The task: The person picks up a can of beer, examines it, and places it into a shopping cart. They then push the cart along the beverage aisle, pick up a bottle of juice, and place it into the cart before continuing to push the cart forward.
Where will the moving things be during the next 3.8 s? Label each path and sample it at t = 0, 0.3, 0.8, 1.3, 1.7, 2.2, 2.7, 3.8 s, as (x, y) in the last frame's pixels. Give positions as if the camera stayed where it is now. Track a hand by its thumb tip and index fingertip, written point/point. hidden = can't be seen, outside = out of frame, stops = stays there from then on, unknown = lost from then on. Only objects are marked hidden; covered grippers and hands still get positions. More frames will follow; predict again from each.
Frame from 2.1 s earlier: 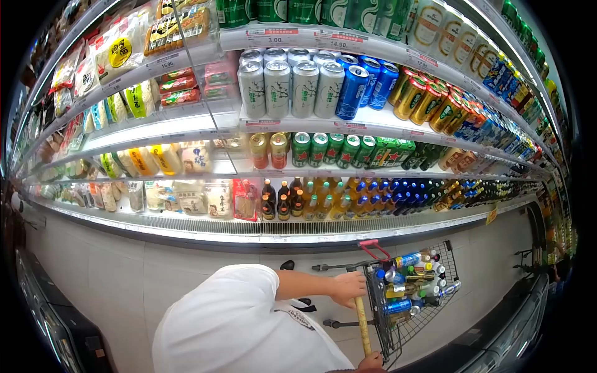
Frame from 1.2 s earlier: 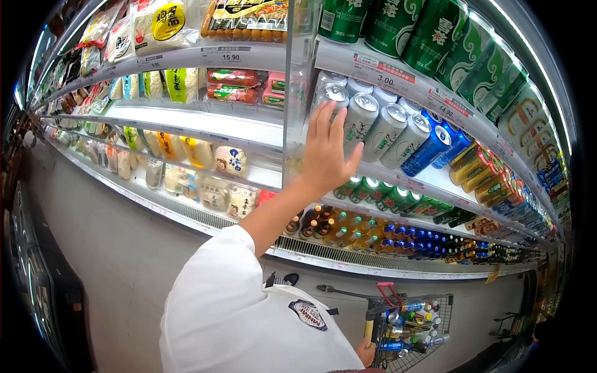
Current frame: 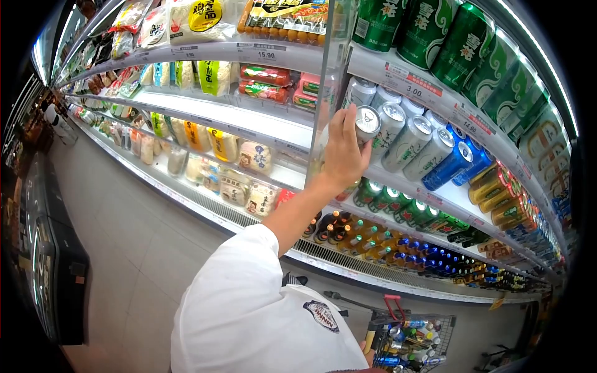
silver beer can with green lettering: (360, 129) (360, 144) (393, 210) (424, 281) (436, 290) (458, 318) (454, 325) (445, 341)
left hand: (368, 141)/(352, 107) (369, 155)/(345, 121) (408, 209)/(398, 164) (446, 293)/(453, 252) (459, 305)/(464, 257) (460, 338)/(464, 322) (456, 345)/(456, 337) (445, 372)/(454, 351)
right hand: (359, 343)/(361, 353) (363, 343)/(365, 349) (393, 325)/(401, 321) (408, 327)/(431, 301) (417, 326)/(437, 305) (458, 355)/(450, 328) (451, 367)/(442, 333) outside/(436, 360)

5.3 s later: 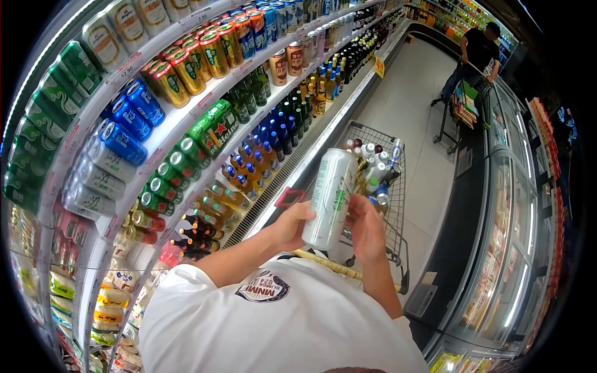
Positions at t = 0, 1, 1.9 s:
silver beer can with green lettering: (330, 199) (383, 221) (374, 209)
wire shopping cart with drinks: (364, 194) (364, 194) (358, 181)
left hand: (314, 213)/(340, 200) (312, 242)/(305, 231) (310, 233)/(301, 228)
right hand: (372, 212)/(348, 195) (394, 214)/(389, 213) (374, 198)/(377, 204)

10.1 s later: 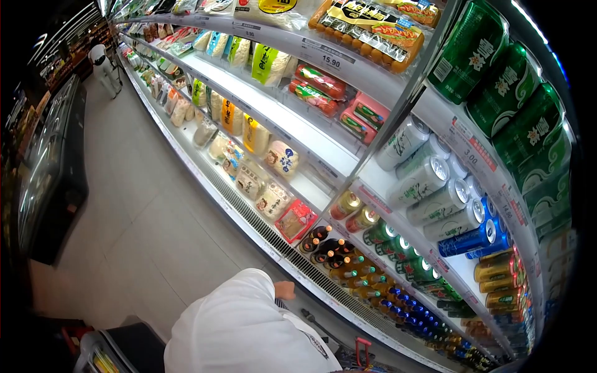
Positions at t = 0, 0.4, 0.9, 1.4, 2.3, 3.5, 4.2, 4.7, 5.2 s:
left hand: (293, 295)/(288, 291) (294, 295)/(289, 289) (296, 294)/(290, 291) (299, 295)/(293, 289) (294, 283)/(291, 275) (274, 283)/(270, 275) (294, 291)/(292, 282) (341, 295)/(342, 285) (404, 235)/(398, 210)
right hand: (371, 365)/(370, 367) (372, 363)/(371, 364) (370, 359)/(370, 360) (369, 357)/(369, 357) (346, 349)/(348, 348) (320, 365)/(323, 364) outside/(306, 372) outside outside

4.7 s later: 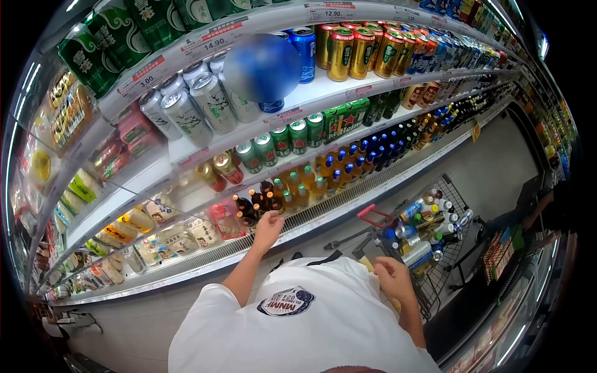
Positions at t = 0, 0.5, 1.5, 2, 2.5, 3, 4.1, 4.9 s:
silver beer can with green lettering: (188, 118) (188, 118) (184, 129) (358, 190) (418, 203) (450, 218) (462, 244) (474, 256)
left hand: (282, 218)/(277, 212) (214, 150)/(191, 148) (208, 135)/(186, 130) (368, 218)/(356, 187) (412, 238)/(405, 199) (418, 226)/(432, 239) (439, 272)/(442, 243) (387, 269)/(392, 250)
right hand: (376, 268)/(376, 261) (380, 269)/(379, 262) (375, 258)/(375, 250) (375, 227)/(382, 190) (416, 213)/(421, 196) (460, 225)/(452, 209) (467, 252)/(461, 240) (479, 261)/(477, 249)

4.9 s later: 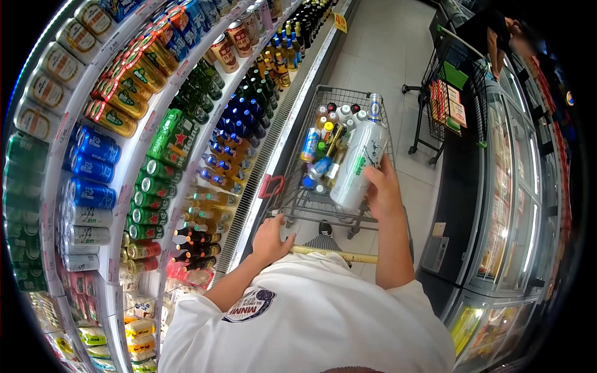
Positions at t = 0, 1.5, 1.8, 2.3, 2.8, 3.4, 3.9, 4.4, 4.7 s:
silver beer can with green lettering: (359, 166) (387, 154) (387, 150) (391, 150) (392, 152) (391, 156) (389, 149) (384, 167) (380, 169)
right hand: (368, 167)/(367, 149) (407, 138)/(385, 137) (410, 133)/(381, 137) (413, 134)/(387, 135) (410, 140)/(392, 135) (387, 156)/(388, 142) (378, 158)/(390, 136) (382, 154)/(386, 152) (375, 159)/(384, 157)

